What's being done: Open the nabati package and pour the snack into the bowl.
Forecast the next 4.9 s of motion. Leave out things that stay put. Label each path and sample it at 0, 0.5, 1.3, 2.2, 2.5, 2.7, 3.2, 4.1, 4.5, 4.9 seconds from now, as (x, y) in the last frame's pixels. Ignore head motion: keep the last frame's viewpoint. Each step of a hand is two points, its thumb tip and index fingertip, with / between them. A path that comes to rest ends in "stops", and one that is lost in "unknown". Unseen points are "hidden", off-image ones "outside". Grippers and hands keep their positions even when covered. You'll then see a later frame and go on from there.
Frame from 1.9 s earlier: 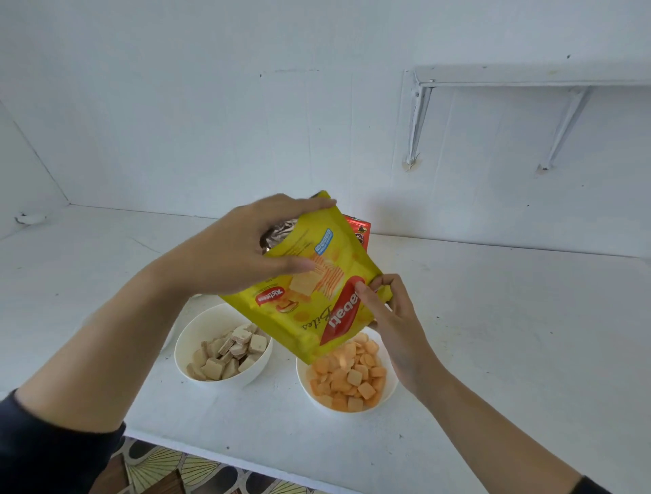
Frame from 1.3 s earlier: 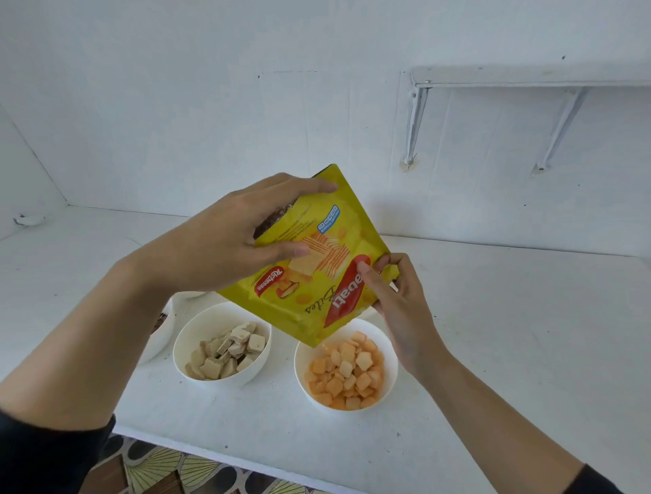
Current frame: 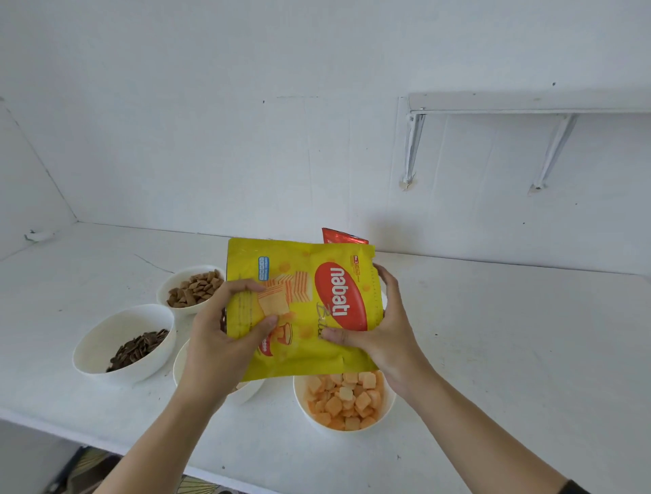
yellow nabati snack pouch: (302, 308) (297, 312) (257, 299) outside outside outside outside outside stops
left hand: (278, 318)/(264, 291) (284, 341)/(249, 305) (226, 353)/(210, 308) outside outside outside outside outside outside outside
right hand: (319, 333)/(365, 264) (355, 291)/(372, 279) (288, 288)/(323, 242) outside outside outside outside outside outside outside

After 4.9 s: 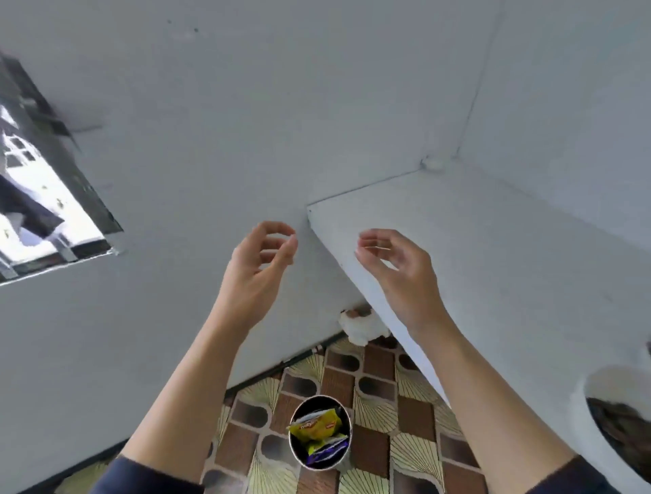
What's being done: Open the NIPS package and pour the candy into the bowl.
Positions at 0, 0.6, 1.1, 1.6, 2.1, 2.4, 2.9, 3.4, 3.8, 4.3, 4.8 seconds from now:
red NIPS candy pouch: outside outside outside outside outside outside (542, 229) (503, 274) (499, 275) (495, 273) (492, 272)
left hand: (294, 235)/(296, 234) outside outside outside outside outside (533, 181)/(548, 182) (497, 240)/(509, 242) (495, 239)/(499, 237) (491, 231)/(489, 240) (494, 232)/(488, 243)
right hand: (357, 250)/(358, 239) outside outside outside outside outside (593, 199)/(592, 191) (539, 262)/(536, 248) (515, 250)/(509, 244) (516, 245)/(514, 245) (506, 242)/(507, 242)

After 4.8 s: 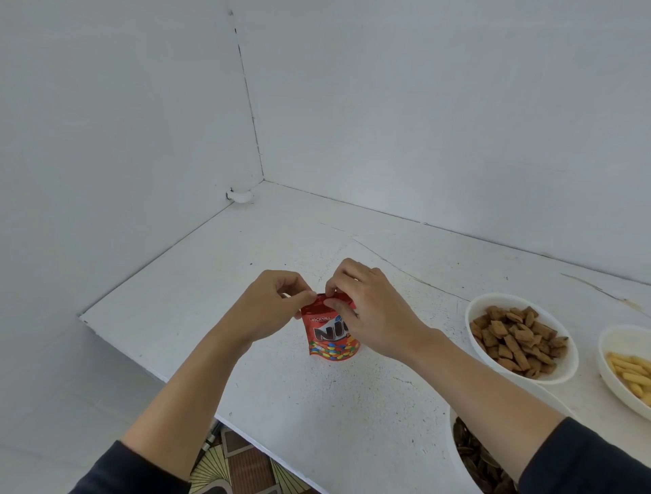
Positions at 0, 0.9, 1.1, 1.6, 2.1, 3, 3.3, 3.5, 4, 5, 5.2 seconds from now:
red NIPS candy pouch: (331, 327) (331, 336) (335, 339) (339, 339) (347, 337) (374, 316) (398, 245) (423, 237) (527, 250) outside outside
left hand: (311, 289)/(310, 304) (315, 296)/(309, 313) (319, 308)/(318, 301) (316, 302)/(326, 307) (333, 300)/(350, 301) (348, 274)/(342, 277) (364, 288)/(365, 266) (378, 272)/(379, 254) (460, 262)/(460, 243) outside outside
right hand: (327, 296)/(329, 295) (330, 307)/(333, 307) (333, 311)/(337, 302) (352, 323)/(358, 321) (362, 315)/(365, 315) (371, 279)/(376, 278) (419, 210)/(427, 218) (455, 189)/(463, 201) (572, 221)/(610, 191) outside outside

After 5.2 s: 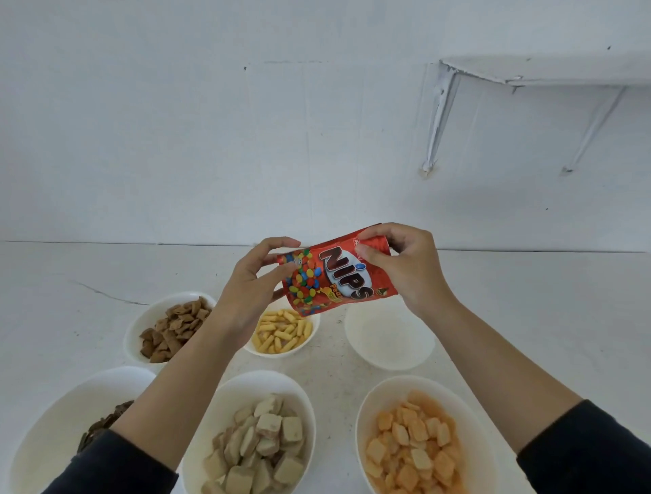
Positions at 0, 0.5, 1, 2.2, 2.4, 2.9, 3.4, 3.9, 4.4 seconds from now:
red NIPS candy pouch: (338, 271) (350, 273) (355, 273) (352, 280) (353, 284) (349, 266) (358, 265) (371, 256) (382, 260)
left hand: (291, 260)/(297, 245) (321, 269)/(324, 253) (325, 254)/(333, 248) (334, 258)/(341, 245) (336, 262)/(343, 250) (328, 244)/(334, 231) (344, 243)/(355, 227) (368, 236)/(378, 209) (380, 241)/(387, 215)
right hand: (359, 244)/(361, 235) (373, 250)/(377, 243) (384, 260)/(392, 256) (381, 277)/(389, 277) (382, 282)/(390, 282) (379, 265)/(388, 265) (385, 270)/(396, 271) (399, 267)/(410, 273) (408, 269)/(418, 275)

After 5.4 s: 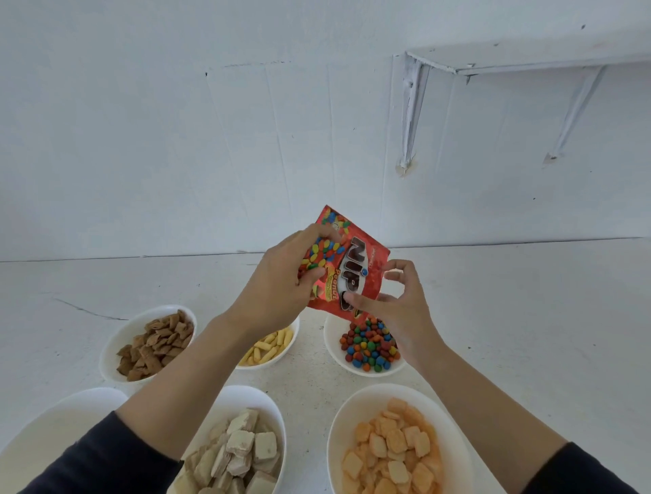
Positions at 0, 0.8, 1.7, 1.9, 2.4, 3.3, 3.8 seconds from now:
red NIPS candy pouch: (343, 266) (331, 283) (276, 297) (212, 287) outside outside outside
left hand: (323, 262)/(339, 238) (332, 310)/(299, 259) (242, 272)/(237, 263) (167, 276)/(161, 266) outside outside outside
right hand: (344, 295)/(378, 266) (368, 272)/(379, 266) (298, 271)/(293, 235) (236, 261)/(224, 222) outside outside outside

